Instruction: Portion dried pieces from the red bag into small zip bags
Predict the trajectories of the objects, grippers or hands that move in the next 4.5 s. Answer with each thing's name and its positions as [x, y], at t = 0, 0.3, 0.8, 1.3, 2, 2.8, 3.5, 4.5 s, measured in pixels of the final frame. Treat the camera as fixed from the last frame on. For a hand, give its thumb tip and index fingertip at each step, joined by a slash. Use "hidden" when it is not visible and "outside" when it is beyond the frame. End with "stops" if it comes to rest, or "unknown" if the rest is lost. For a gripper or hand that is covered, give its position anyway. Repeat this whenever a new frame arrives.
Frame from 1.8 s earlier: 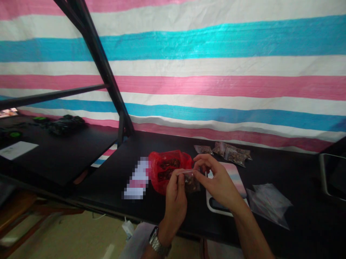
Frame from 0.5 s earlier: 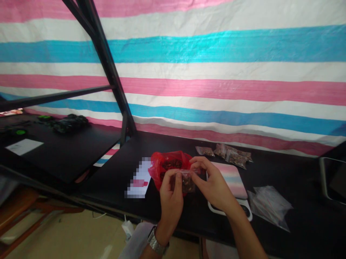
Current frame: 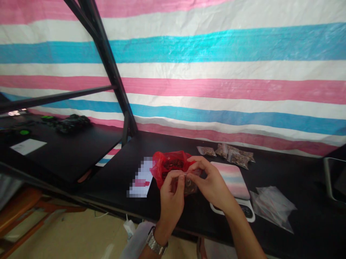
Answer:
small clear zip bag: [190, 184] [184, 183] [182, 182] [179, 181] [181, 180] [186, 181] [187, 182] [189, 180]
left hand: [183, 173]/[185, 177] [176, 171]/[178, 175] [173, 171]/[176, 174] [172, 170]/[173, 173] [175, 170]/[175, 173] [181, 170]/[181, 171] [182, 170]/[182, 170] [186, 174]/[186, 177]
right hand: [188, 174]/[186, 161] [188, 171]/[187, 159] [182, 170]/[181, 159] [182, 170]/[180, 159] [183, 170]/[183, 158] [187, 171]/[188, 156] [188, 170]/[188, 157] [186, 174]/[188, 162]

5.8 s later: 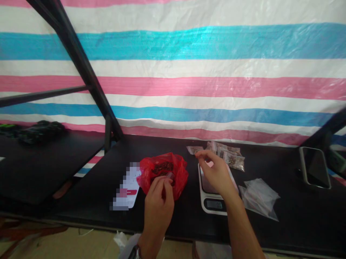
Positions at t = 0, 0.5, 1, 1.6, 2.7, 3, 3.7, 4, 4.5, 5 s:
small clear zip bag: hidden [252, 188] [254, 188] [251, 172] [151, 197] [149, 203] [140, 203] [144, 202] [145, 197] [141, 197]
red plastic bag of dried pieces: [163, 171] [163, 171] [163, 171] [163, 171] [163, 171] [163, 171] [157, 173] [162, 174] [165, 168] [169, 181]
small clear scoop cup: [169, 176] [169, 176] [169, 176] [169, 176] [169, 176] [166, 175] [163, 180] [173, 167] [176, 163] [178, 166]
left hand: [165, 180]/[172, 183] [159, 184]/[167, 186] [173, 189]/[181, 191] [180, 192]/[186, 191] [157, 192]/[155, 185] [157, 196]/[155, 191] [140, 183]/[146, 185] [146, 183]/[150, 186] [155, 183]/[154, 184] [149, 183]/[148, 184]
right hand: [199, 155]/[194, 155] [253, 186]/[253, 185] [255, 183]/[250, 178] [249, 172]/[243, 165] [170, 176]/[167, 173] [165, 176]/[164, 175] [160, 179]/[158, 181] [170, 166]/[169, 164] [176, 163]/[173, 160] [177, 168]/[175, 165]

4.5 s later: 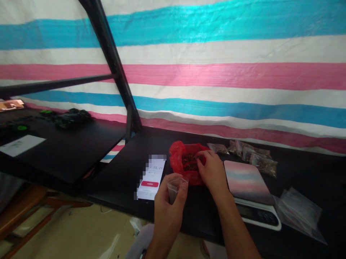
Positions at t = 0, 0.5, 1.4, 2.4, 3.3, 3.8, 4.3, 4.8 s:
small clear zip bag: [175, 191] [170, 191] [174, 191] [171, 187] [163, 187] stops
red plastic bag of dried pieces: [188, 163] [192, 177] [190, 178] [196, 182] [192, 186] [197, 190] [197, 191] [195, 193]
left hand: [185, 179]/[182, 179] [180, 178]/[175, 178] [171, 169]/[172, 171] [164, 167]/[172, 168] [155, 168]/[167, 170] unknown
right hand: [199, 159]/[196, 156] [201, 165]/[198, 161] [195, 162]/[195, 159] [196, 171]/[188, 168] [198, 169]/[191, 167] [197, 175]/[189, 173] [196, 176]/[186, 171] [195, 176]/[185, 171]

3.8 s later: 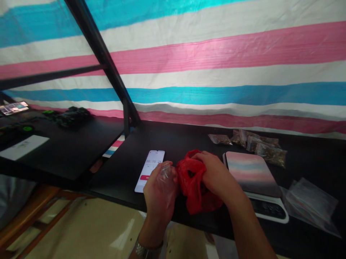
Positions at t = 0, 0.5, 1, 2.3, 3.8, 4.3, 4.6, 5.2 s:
small clear zip bag: [159, 182] [160, 183] [158, 182] [181, 178] [184, 211] [172, 204] [170, 203] [163, 196]
red plastic bag of dried pieces: [196, 183] [195, 184] [194, 186] [184, 173] [184, 173] [184, 173] [184, 173] [182, 175]
small clear scoop cup: hidden hidden hidden [185, 165] [196, 176] [193, 172] [188, 168] [192, 165]
right hand: [197, 168]/[188, 166] [194, 169]/[184, 164] [193, 169]/[183, 165] [189, 171]/[181, 157] [193, 180]/[188, 183] [194, 168]/[190, 169] [185, 171]/[181, 165] [188, 163]/[186, 162]

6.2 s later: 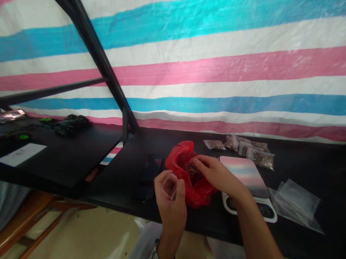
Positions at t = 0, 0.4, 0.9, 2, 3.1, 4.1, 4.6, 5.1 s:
small clear zip bag: [170, 188] [181, 186] [177, 186] [195, 225] [173, 204] [174, 204] [179, 204] [173, 202]
red plastic bag of dried pieces: [189, 176] [188, 175] [188, 175] [188, 175] [175, 172] [177, 174] [189, 180] [186, 179]
small clear scoop cup: [192, 167] [186, 173] [179, 175] [200, 164] [180, 170] [178, 171] [194, 171] [181, 171]
left hand: [179, 176]/[170, 174] [192, 176]/[182, 172] [188, 177]/[178, 171] [207, 209]/[198, 212] [184, 187]/[176, 190] [186, 185]/[180, 190] [191, 188]/[185, 192] [185, 185]/[179, 190]
right hand: [191, 160]/[188, 166] [187, 167]/[182, 166] [184, 180]/[174, 169] [197, 167]/[193, 162] [177, 172]/[176, 171] [176, 173]/[173, 172] [188, 170]/[186, 173] [179, 172]/[175, 170]

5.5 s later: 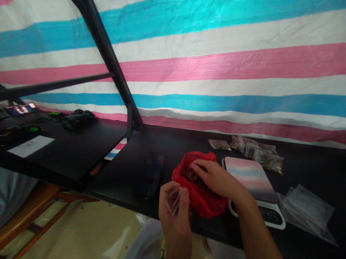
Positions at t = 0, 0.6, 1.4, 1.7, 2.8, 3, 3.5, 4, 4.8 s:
small clear zip bag: [175, 202] [181, 188] [181, 186] [176, 187] [176, 190] [173, 190] [174, 191] [178, 190] [185, 188]
red plastic bag of dried pieces: [198, 184] [198, 182] [198, 182] [198, 182] [202, 182] [203, 182] [206, 185] [207, 184] [209, 189]
small clear scoop cup: [192, 173] [184, 175] [186, 167] [197, 162] [194, 167] [195, 168] [214, 170] [204, 172] [195, 168]
left hand: [182, 186]/[180, 189] [194, 176]/[186, 175] [193, 176]/[185, 175] [187, 176]/[179, 177] [183, 172]/[176, 176] [180, 171]/[173, 176] [188, 179]/[180, 180] unknown
right hand: [191, 165]/[187, 171] [185, 170]/[181, 169] [187, 170]/[184, 160] [194, 163]/[192, 159] [190, 168]/[186, 166] [191, 167]/[185, 167] [208, 168]/[204, 169] [199, 172]/[197, 174] [200, 163]/[194, 162]

